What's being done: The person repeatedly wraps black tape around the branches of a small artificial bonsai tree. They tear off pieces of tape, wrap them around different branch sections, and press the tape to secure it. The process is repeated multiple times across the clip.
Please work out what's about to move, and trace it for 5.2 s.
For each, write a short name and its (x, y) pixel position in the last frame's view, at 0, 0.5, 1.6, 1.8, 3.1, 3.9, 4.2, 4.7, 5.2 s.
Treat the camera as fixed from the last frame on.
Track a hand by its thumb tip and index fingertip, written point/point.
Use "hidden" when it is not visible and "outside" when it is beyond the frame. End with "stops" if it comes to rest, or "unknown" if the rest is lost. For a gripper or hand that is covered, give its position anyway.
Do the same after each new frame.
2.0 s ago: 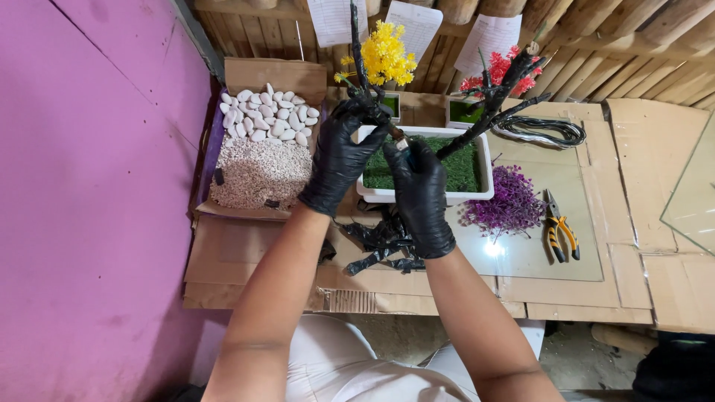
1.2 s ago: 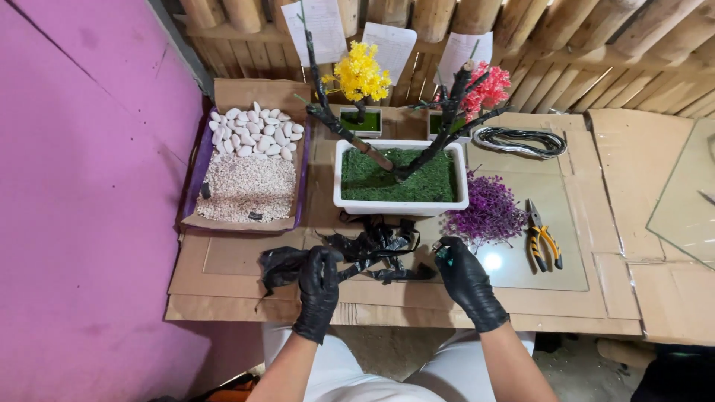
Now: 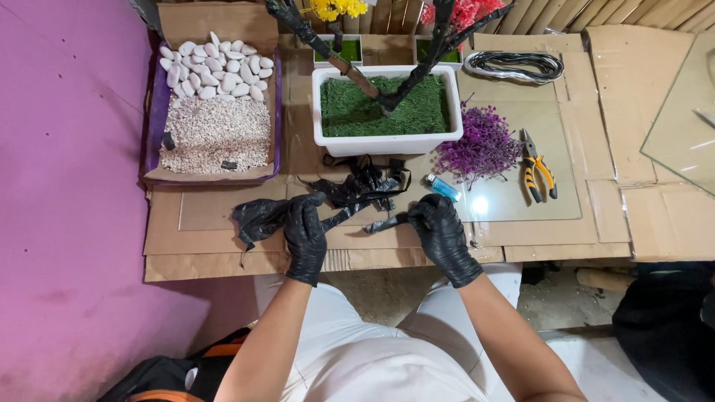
short black tape strip: (388, 223) (395, 218) (385, 205) (369, 197) (362, 115) (358, 71) (361, 66) (354, 64) (343, 58)
left hand: (318, 200)/(310, 190) (389, 226)/(375, 215) (388, 222)/(388, 213) (356, 216)/(348, 204) (337, 106)/(335, 94) (326, 63)/(316, 57) (330, 63)/(320, 57) (332, 58)/(322, 53) (324, 52)/(315, 35)
right hand: (412, 216)/(412, 210) (406, 214)/(407, 204) (397, 187)/(389, 182) (384, 197)/(381, 197) (363, 103)/(364, 95) (366, 42)/(370, 38) (366, 29)/(367, 31) (351, 23)/(352, 22) (347, 59)/(339, 54)

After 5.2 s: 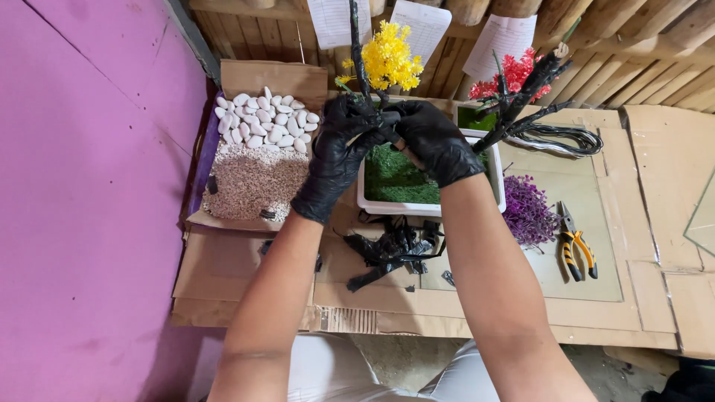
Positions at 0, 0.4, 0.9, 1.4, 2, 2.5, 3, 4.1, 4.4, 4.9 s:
short black tape strip: (387, 119) (380, 124) (383, 139) (383, 145) (399, 139) (405, 135) (402, 135) (388, 127) (386, 134) (386, 143)
left hand: (382, 129)/(376, 113) (376, 124)/(370, 109) (383, 129)/(375, 114) (384, 125)/(379, 117) (402, 145)/(395, 124) (401, 138)/(398, 124) (399, 137)/(390, 122) (401, 136)/(395, 113) (393, 141)/(387, 126) (395, 150)/(390, 140)
right hand: (397, 128)/(389, 122) (401, 118)/(394, 113) (380, 147)/(385, 136) (377, 157)/(373, 160) (415, 145)/(412, 148) (409, 150)/(433, 117) (409, 133)/(413, 124) (386, 117)/(388, 123) (385, 128)/(385, 136) (398, 191)/(407, 175)

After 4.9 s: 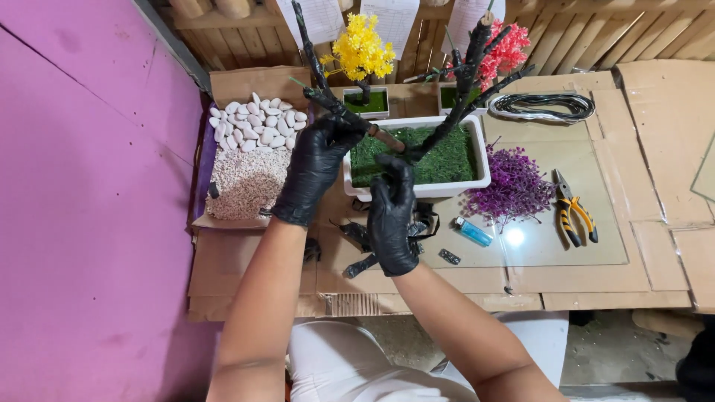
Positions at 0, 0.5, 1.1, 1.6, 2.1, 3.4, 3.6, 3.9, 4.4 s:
blue lighter: (473, 231) (473, 231) (473, 231) (473, 231) (473, 231) (473, 231) (464, 225) (467, 228) (403, 136)
short black tape strip: (359, 126) (358, 130) (364, 130) (373, 125) (371, 120) stops
left hand: (368, 132)/(363, 122) (357, 136)/(353, 133) (345, 130)/(343, 118) (380, 125)/(373, 115) (381, 120)/(376, 115) (376, 119)/(366, 109) stops
right hand: (373, 170)/(380, 154) (359, 136)/(353, 132) (365, 143)/(355, 142) (389, 127)/(378, 133) (430, 192)/(429, 176) (464, 213)/(466, 200) (464, 232)/(466, 217) (456, 227)/(463, 212) (391, 136)/(395, 135)

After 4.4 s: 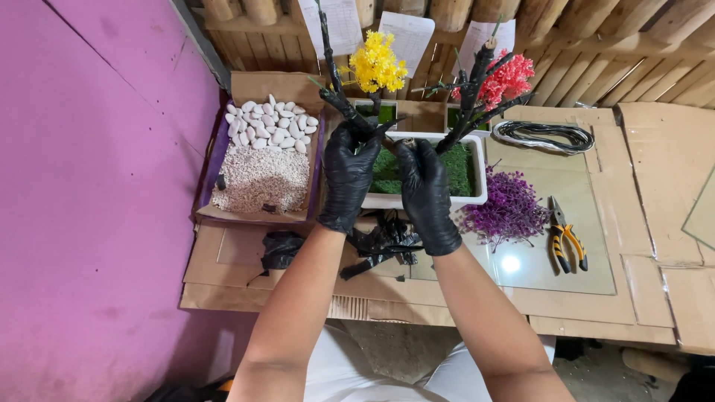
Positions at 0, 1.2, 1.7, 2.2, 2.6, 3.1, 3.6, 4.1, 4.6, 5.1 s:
blue lighter: (407, 146) (400, 136) (406, 146) (401, 144) (398, 142) (394, 139) (396, 160) (384, 157) (408, 131) (396, 123)
left hand: (384, 132)/(374, 122) (381, 132)/(371, 124) (383, 132)/(372, 122) (380, 133)/(370, 124) (380, 134)/(368, 123) (383, 127)/(368, 123) (385, 129)/(366, 125) (381, 130)/(363, 125) (386, 131)/(371, 115) (351, 170)/(347, 155)
right hand: (396, 147)/(400, 148) (392, 136)/(397, 139) (388, 149)/(401, 133) (401, 141)/(406, 145) (386, 144)/(406, 138) (383, 134)/(397, 132) (391, 158)/(409, 121) (382, 154)/(381, 131) (395, 137)/(399, 126) (395, 120)/(391, 117)

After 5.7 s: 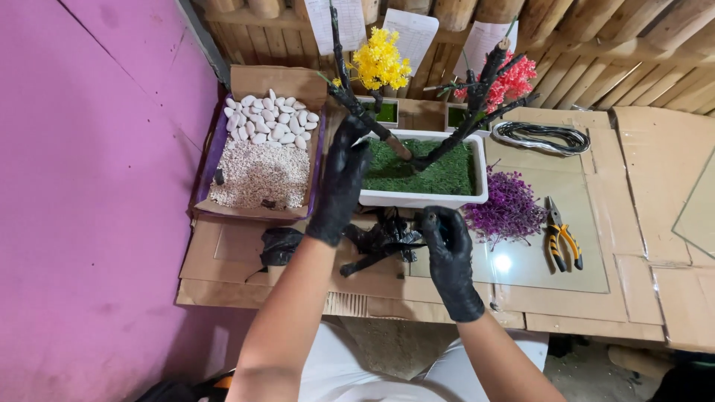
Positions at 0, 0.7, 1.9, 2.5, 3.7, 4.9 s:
blue lighter: (446, 202) (474, 260) hidden (319, 151) (376, 148) (464, 255)
long black tape strip: (371, 259) (371, 259) (371, 259) (371, 259) (371, 259) (394, 251)
left hand: (372, 152)/(355, 115) (343, 191)/(336, 173) (353, 244)/(354, 242) (354, 245)/(349, 240) (351, 244)/(354, 248) (349, 241)/(349, 242)
right hand: (425, 217)/(428, 208) (465, 257)/(473, 245) (375, 186)/(363, 197) (341, 137)/(334, 151) (368, 141)/(389, 127) (426, 250)/(423, 236)

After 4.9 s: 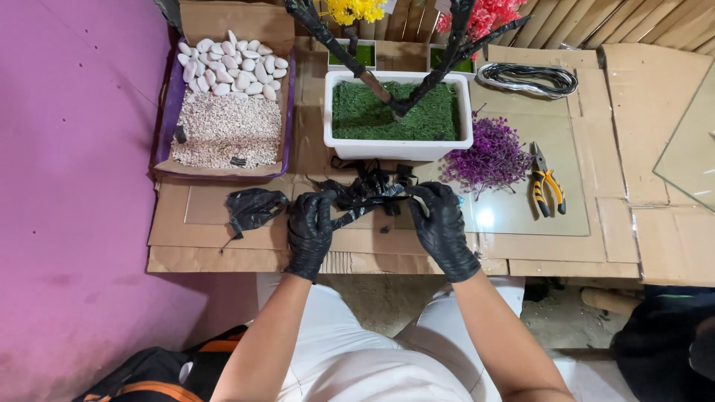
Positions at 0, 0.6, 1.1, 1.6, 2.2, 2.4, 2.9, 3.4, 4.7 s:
long black tape strip: (378, 202) (408, 191) (434, 182) (453, 164) (423, 170) (418, 176) (409, 177) (403, 207) (368, 160)
left hand: (329, 193)/(329, 195) (354, 207)/(346, 200) (385, 202)/(374, 177) (389, 168)/(394, 164) (423, 152)/(434, 147) (411, 154)/(420, 150) (401, 183)/(405, 174) (402, 209)/(409, 206) (372, 116)/(371, 103)
right hand: (411, 200)/(407, 185) (429, 172)/(430, 167) (464, 159)/(465, 155) (514, 141)/(510, 131) (438, 176)/(426, 138) (414, 187)/(412, 170) (410, 193)/(410, 184) (410, 214)/(401, 210) (443, 168)/(449, 135)

